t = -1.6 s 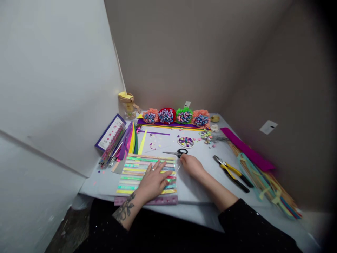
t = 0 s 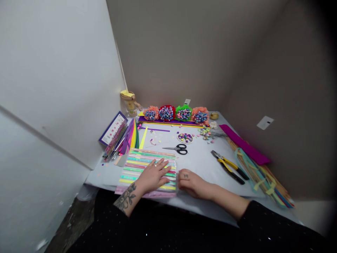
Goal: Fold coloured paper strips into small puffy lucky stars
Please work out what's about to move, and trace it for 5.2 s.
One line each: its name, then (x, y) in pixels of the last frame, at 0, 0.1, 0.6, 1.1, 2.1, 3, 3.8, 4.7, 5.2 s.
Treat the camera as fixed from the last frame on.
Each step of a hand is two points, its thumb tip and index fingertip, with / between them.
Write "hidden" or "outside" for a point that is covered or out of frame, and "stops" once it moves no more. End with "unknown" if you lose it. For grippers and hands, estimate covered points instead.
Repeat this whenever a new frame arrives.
clear plastic pack of iridescent paper strips: (147, 174) (148, 176) (149, 176) (155, 173) (162, 158) (162, 156) (163, 153) (163, 154) (168, 162)
left hand: (168, 180)/(171, 168) (168, 180)/(172, 168) (169, 178)/(173, 167) (171, 159)/(171, 154) (171, 142)/(172, 145) (172, 143)/(173, 144) (170, 142)/(173, 139) (172, 143)/(173, 145) (171, 152)/(185, 147)
right hand: (181, 186)/(180, 192) (184, 187)/(181, 193) (182, 179)/(177, 177) (181, 175)/(179, 158) (181, 141)/(179, 142) (177, 143)/(177, 144) (179, 140)/(179, 142) (176, 143)/(175, 144) (185, 139)/(183, 141)

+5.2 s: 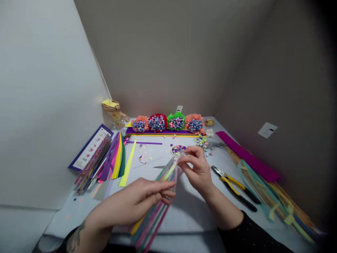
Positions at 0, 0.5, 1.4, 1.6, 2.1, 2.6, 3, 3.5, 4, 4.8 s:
clear plastic pack of iridescent paper strips: (156, 209) (148, 250) (152, 179) (147, 171) (145, 151) (146, 154) (137, 154) stops
green iridescent paper strip: hidden hidden hidden hidden (198, 176) (209, 189) (215, 200) (161, 182) (159, 181) (156, 181)
bunch of pink and green iridescent strips: hidden hidden (159, 186) (175, 183) (196, 174) (217, 191) (213, 219) (159, 187) (157, 175) (156, 178)
left hand: (161, 188)/(179, 180) (169, 186)/(168, 187) (121, 144)/(117, 147) (118, 143)/(113, 146) (106, 143)/(101, 142) (152, 177)/(155, 161) (163, 180)/(166, 168) (170, 162)/(172, 158) (169, 157)/(168, 160) (166, 159)/(165, 160)
right hand: (179, 162)/(177, 165) (173, 192)/(174, 192) (192, 182)/(191, 188) (206, 184)/(207, 190) (234, 194)/(233, 196) (263, 222)/(258, 223) (277, 192)/(277, 193) (175, 143)/(178, 134) (172, 155)/(175, 159) (219, 180)/(221, 185)

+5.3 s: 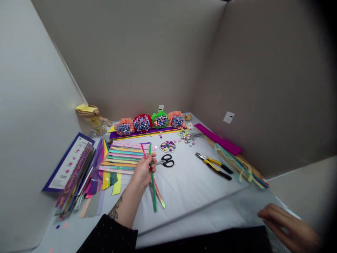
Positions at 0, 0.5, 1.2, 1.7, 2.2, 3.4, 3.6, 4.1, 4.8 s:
green iridescent paper strip: (153, 179) (153, 182) (157, 179) (159, 172) (160, 162) (163, 157) (159, 152) (149, 156) (157, 158)
bunch of pink and green iridescent strips: (153, 177) (154, 182) (149, 178) (151, 176) (128, 157) (128, 151) stops
left hand: (153, 154)/(155, 156) (158, 157)/(157, 158) (157, 157)/(156, 159) (153, 153)/(152, 156) (116, 138)/(109, 134) (165, 158)/(168, 159) (152, 156)/(154, 151) (127, 155)/(131, 147) (155, 160)/(156, 160)

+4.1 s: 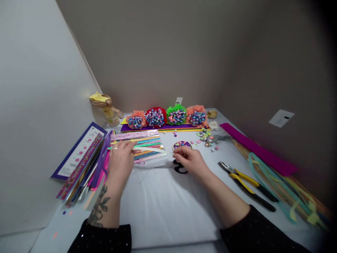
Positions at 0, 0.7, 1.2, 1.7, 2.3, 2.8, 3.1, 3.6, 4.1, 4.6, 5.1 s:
green iridescent paper strip: (158, 157) (167, 160) (167, 160) (167, 160) (167, 155) (168, 152) (165, 154) (164, 155) (167, 157) stops
left hand: (134, 151)/(138, 142) (165, 163)/(166, 162) (164, 161)/(166, 165) (164, 161)/(165, 163) (163, 158)/(164, 158) (169, 158)/(166, 157) (165, 156)/(162, 154) (161, 156)/(159, 152) (167, 161)/(165, 155) (165, 158)/(164, 161) (164, 162)/(166, 164)
right hand: (175, 156)/(174, 155) (171, 159)/(170, 162) (172, 159)/(172, 162) (172, 158)/(171, 160) (169, 158)/(171, 160) (168, 157)/(172, 158) (169, 158)/(168, 160) (168, 162)/(169, 166) (171, 159)/(171, 164) stops

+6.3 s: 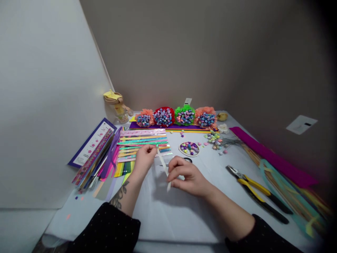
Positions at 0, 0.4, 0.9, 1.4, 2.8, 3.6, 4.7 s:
green iridescent paper strip: (164, 165) (170, 160) (171, 160) (173, 159) (169, 140) (175, 156) (180, 154)
left hand: (157, 149)/(157, 153) (163, 155)/(165, 158) (165, 156)/(167, 159) (168, 157)/(170, 159) (168, 158)/(167, 162) (171, 159)/(172, 161) (172, 160)/(173, 164)
right hand: (168, 182)/(168, 184) (169, 164)/(172, 170) (171, 163)/(173, 166) (172, 159)/(176, 162) (177, 158)/(178, 148) (176, 155)/(178, 161) (174, 157)/(179, 163)

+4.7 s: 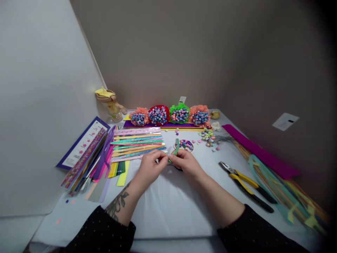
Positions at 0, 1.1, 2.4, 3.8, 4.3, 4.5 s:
green iridescent paper strip: (174, 152) (176, 151) (166, 150) (168, 148) (166, 149) (166, 151)

